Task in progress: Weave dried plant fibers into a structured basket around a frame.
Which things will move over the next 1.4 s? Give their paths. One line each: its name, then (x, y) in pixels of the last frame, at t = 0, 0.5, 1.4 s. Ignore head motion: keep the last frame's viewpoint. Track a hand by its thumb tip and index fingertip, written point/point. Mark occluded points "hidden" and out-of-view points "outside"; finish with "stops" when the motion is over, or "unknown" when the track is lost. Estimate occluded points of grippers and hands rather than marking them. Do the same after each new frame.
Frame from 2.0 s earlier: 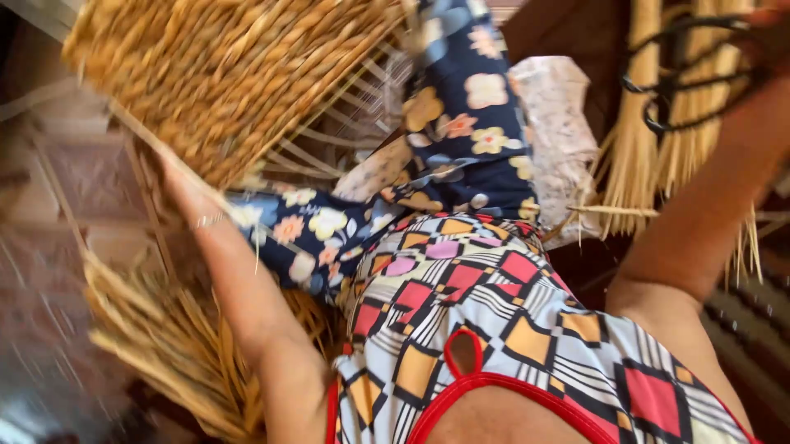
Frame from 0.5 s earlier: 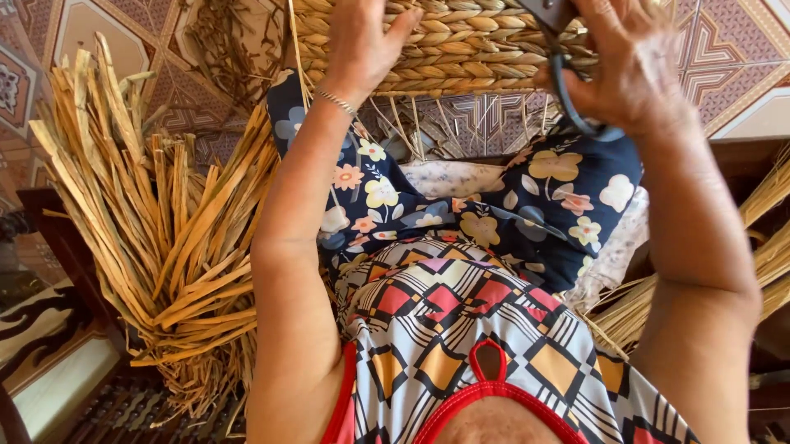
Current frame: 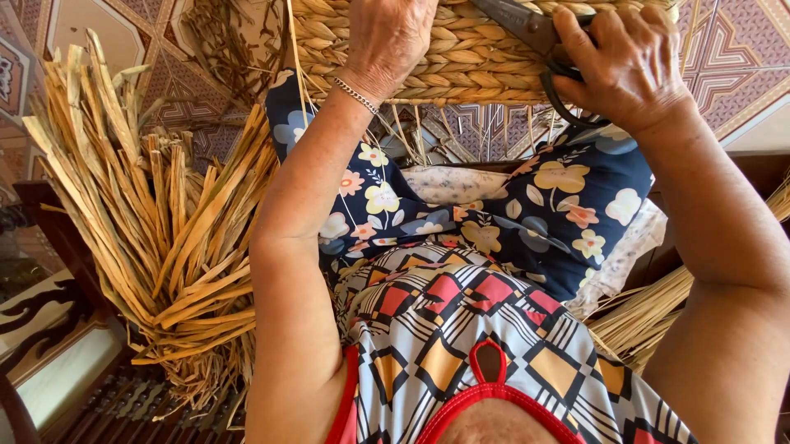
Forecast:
large black scissors: (546, 39) (605, 28) (455, 80)
right hand: (561, 72)/(571, 18) (608, 54)/outside (483, 116)/(460, 60)

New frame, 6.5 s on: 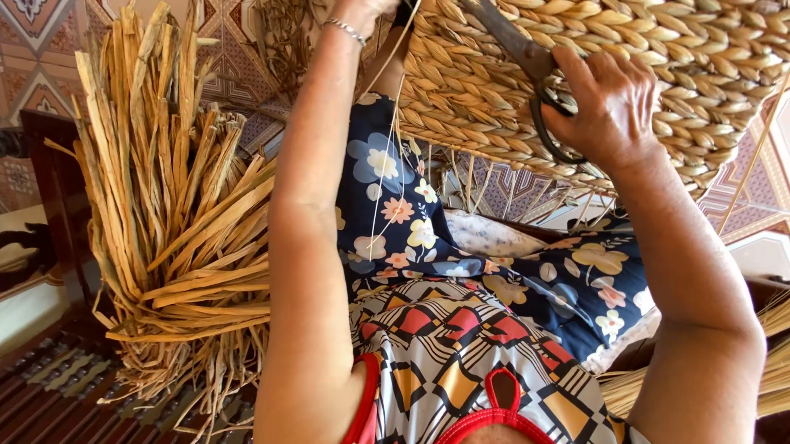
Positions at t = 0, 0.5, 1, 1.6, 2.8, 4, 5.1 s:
woven basket on a yellow frame: hidden hidden (575, 101) (558, 119) (533, 121) (570, 100) (566, 99)
large black scissors: (537, 64) (536, 41) (524, 33) (537, 71) (475, 61) (580, 39) (638, 77)
right hand: (540, 102)/(565, 60) (549, 78)/(566, 38) (540, 70)/(552, 23) (531, 111)/(567, 67) (501, 89)/(506, 46) (586, 78)/(614, 26) (639, 113)/(676, 75)

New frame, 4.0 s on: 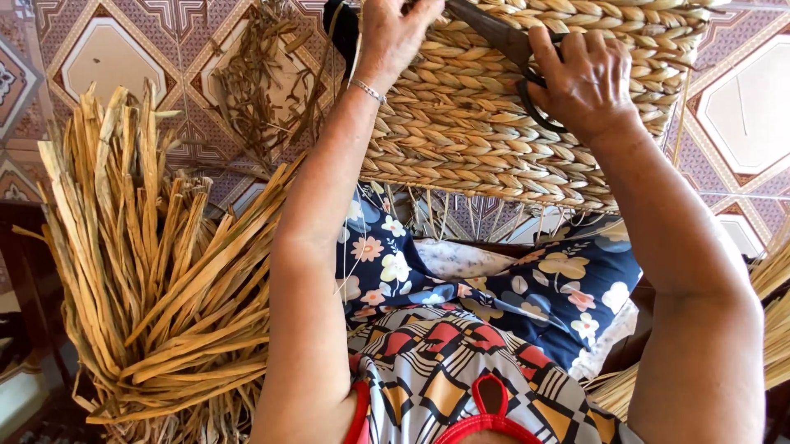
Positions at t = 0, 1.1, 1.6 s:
large black scissors: (518, 49) (573, 75) (556, 84)
left hand: outside (489, 5)/(482, 5) (487, 5)/(480, 10)
right hand: (530, 82)/(544, 35) (580, 105)/(602, 68) (561, 121)/(590, 68)

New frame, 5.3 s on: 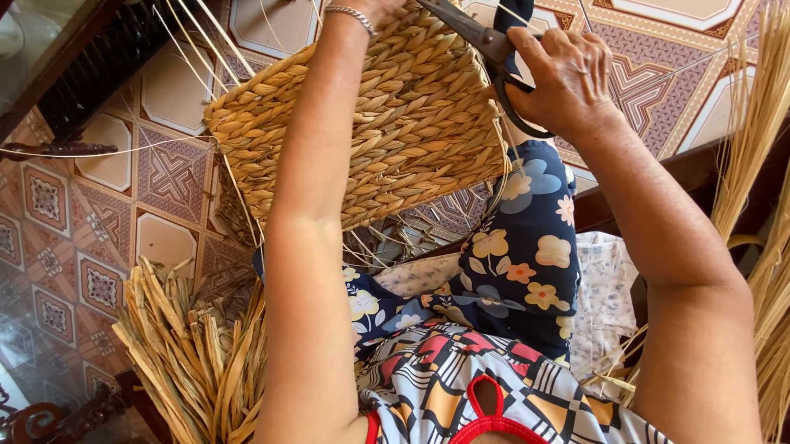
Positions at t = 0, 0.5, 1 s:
large black scissors: (496, 49) (490, 53) (547, 77)
right hand: (500, 85)/(516, 41) (488, 91)/(507, 51) (534, 111)/(555, 84)

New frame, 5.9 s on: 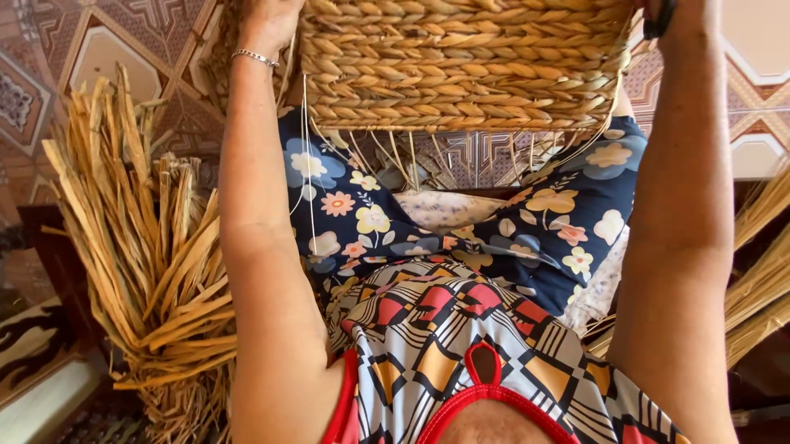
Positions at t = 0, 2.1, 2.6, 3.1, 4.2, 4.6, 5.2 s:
woven basket on a yellow frame: (459, 62) (517, 81) (464, 98) (475, 99) (474, 103) (477, 97) (476, 96)
large black scissors: hidden outside (653, 197) (639, 188) (637, 186) (634, 188) (564, 144)
left hand: outside (466, 112)/(479, 107) (558, 125)/(561, 119) (578, 130)/(573, 126) (604, 130)/(588, 125) (590, 132)/(580, 131) (441, 132)/(451, 140)
right hand: outside (765, 242)/outside (639, 232)/(678, 194) (621, 219)/(669, 186) (621, 226)/(661, 187) (617, 227)/(649, 191) (550, 174)/(580, 148)

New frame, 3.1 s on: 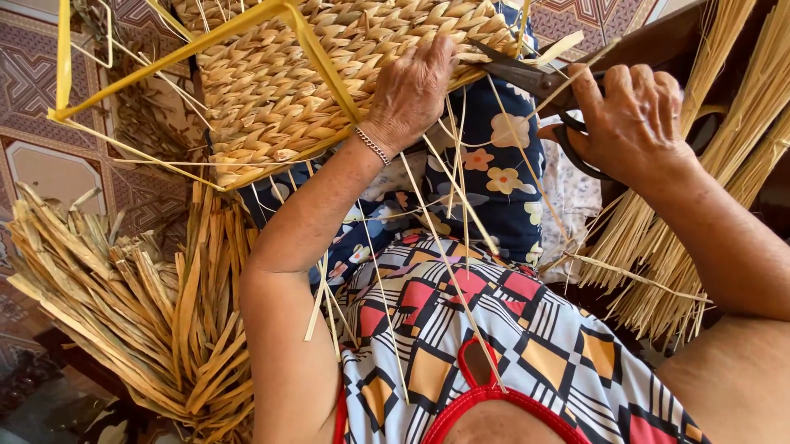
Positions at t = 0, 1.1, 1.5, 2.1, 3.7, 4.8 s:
woven basket on a yellow frame: (333, 76) (340, 78) (330, 76) (313, 86) (347, 44) (334, 43)
large black scissors: (549, 89) (545, 89) (542, 92) (445, 81) (485, 1) outside
left hand: (454, 57)/(446, 56) (486, 41)/(467, 43) (463, 57)/(452, 62) (301, 140)/(314, 144) outside outside
right hand: (545, 131)/(580, 72) (543, 141)/(572, 78) (540, 144)/(562, 87) (445, 121)/(465, 76) outside/(457, 19) outside

